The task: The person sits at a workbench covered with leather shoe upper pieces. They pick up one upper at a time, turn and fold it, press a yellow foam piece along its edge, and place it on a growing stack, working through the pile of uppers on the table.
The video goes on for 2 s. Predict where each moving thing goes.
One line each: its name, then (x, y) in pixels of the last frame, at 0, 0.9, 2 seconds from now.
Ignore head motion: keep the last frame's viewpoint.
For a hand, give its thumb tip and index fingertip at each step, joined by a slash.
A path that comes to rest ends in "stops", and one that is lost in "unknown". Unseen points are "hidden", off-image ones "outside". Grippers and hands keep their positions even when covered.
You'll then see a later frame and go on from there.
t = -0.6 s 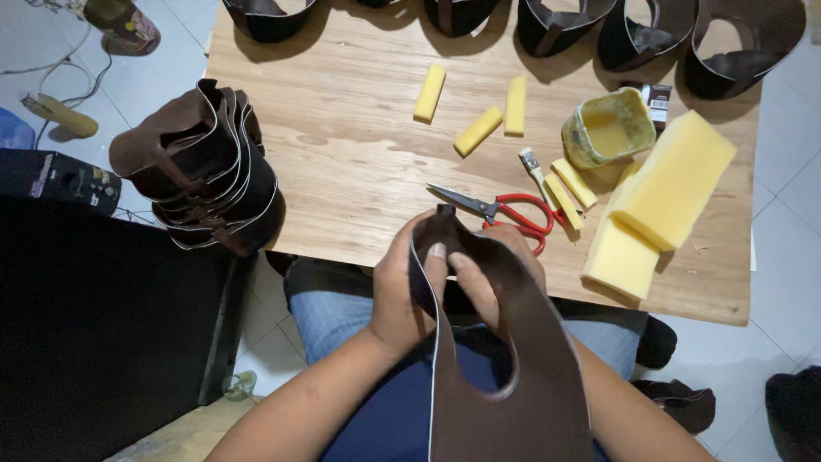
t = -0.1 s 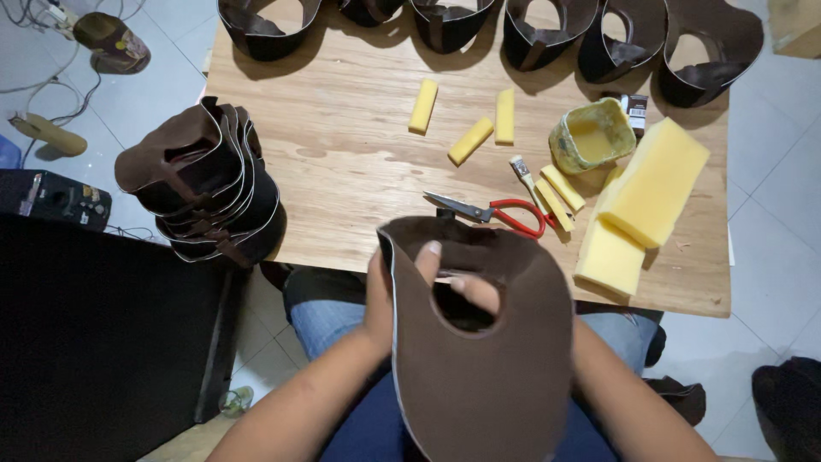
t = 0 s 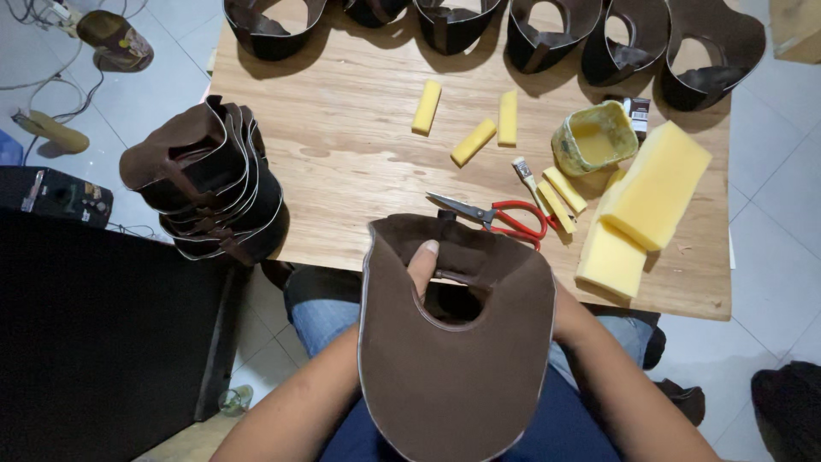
brown and black leather shoe upper: (455, 336) (461, 320) (491, 319)
left hand: (431, 247)/(437, 236) (439, 245)/(424, 220) (452, 240)/(451, 232)
right hand: (481, 287)/(473, 243) (470, 252)/(469, 234) (463, 254)/(467, 223)

